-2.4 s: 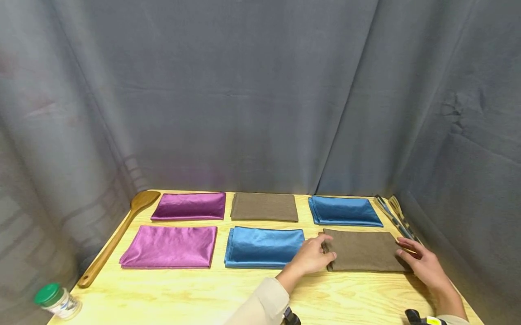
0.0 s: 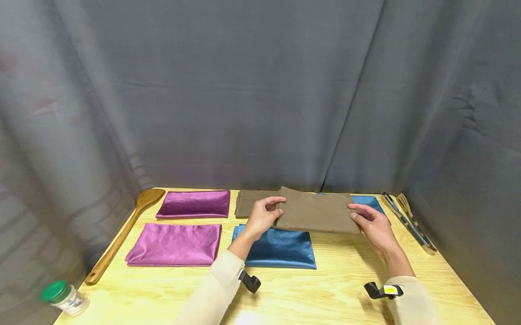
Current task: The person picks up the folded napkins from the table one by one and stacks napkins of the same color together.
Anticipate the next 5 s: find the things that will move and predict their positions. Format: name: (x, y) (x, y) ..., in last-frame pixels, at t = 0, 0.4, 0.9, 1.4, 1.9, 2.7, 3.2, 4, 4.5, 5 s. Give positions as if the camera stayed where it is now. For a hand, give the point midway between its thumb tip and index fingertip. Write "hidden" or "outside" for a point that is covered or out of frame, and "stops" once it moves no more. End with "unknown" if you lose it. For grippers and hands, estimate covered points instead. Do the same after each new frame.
folded brown napkin: (318, 212) (296, 205) (282, 198) (272, 197) stops
left hand: (288, 208) (268, 203) (256, 197) (246, 194) (244, 198) (245, 199) (239, 199) (238, 234) (242, 242) (247, 243)
right hand: (354, 211) (331, 202) (318, 197) (305, 198) (302, 202) (302, 202) (305, 201) (318, 232) (317, 242) (313, 243)

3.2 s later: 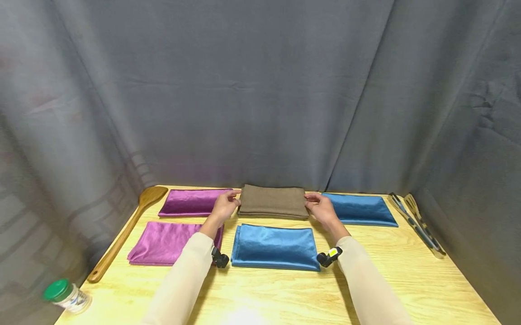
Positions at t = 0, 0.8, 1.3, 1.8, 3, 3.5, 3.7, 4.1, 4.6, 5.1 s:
folded blue satin napkin: (275, 247) (275, 247) (275, 247) (277, 247) (275, 253) (274, 252) (276, 249) (275, 247) (283, 241) (308, 224)
left hand: (242, 198) (240, 235) (244, 242) (249, 243) (254, 250) (250, 248) (248, 247) (247, 240) (252, 234) (277, 216)
right hand: (309, 201) (322, 234) (321, 244) (317, 245) (311, 252) (311, 249) (313, 248) (314, 246) (322, 240) (349, 222)

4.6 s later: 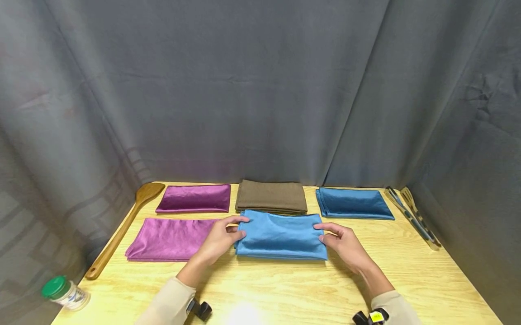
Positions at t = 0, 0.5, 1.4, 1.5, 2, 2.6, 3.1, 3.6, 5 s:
folded blue satin napkin: (282, 236) (306, 219) (346, 198) (348, 199) (354, 200) (357, 201) stops
left hand: (250, 229) (276, 211) (317, 193) (320, 192) (327, 194) (331, 197) (328, 199) (327, 201) (266, 203)
right hand: (320, 234) (346, 216) (381, 195) (383, 194) (389, 194) (392, 198) (392, 200) (394, 203) (338, 200)

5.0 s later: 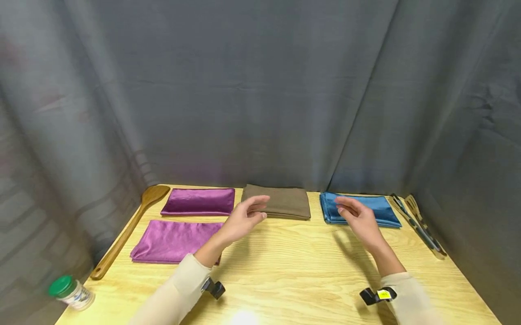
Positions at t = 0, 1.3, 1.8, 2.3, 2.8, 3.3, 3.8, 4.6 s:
folded purple satin napkin: (179, 242) (179, 242) (179, 242) (185, 243) (186, 247) stops
left hand: (270, 207) (152, 230) (148, 235) (148, 238) (157, 241) (161, 244) (156, 245) (154, 243)
right hand: (342, 205) (249, 231) (228, 239) (228, 242) (227, 243) (224, 247) stops

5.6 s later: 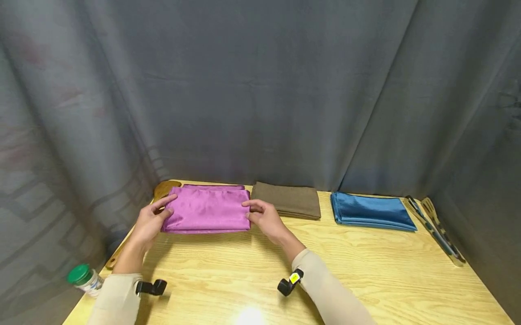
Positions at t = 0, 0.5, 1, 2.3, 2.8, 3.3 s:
folded purple satin napkin: (208, 209) (211, 195) (211, 190) (209, 194) stops
left hand: (174, 203) (179, 188) (182, 182) (181, 191) stops
right hand: (245, 212) (246, 197) (243, 190) (241, 196) stops

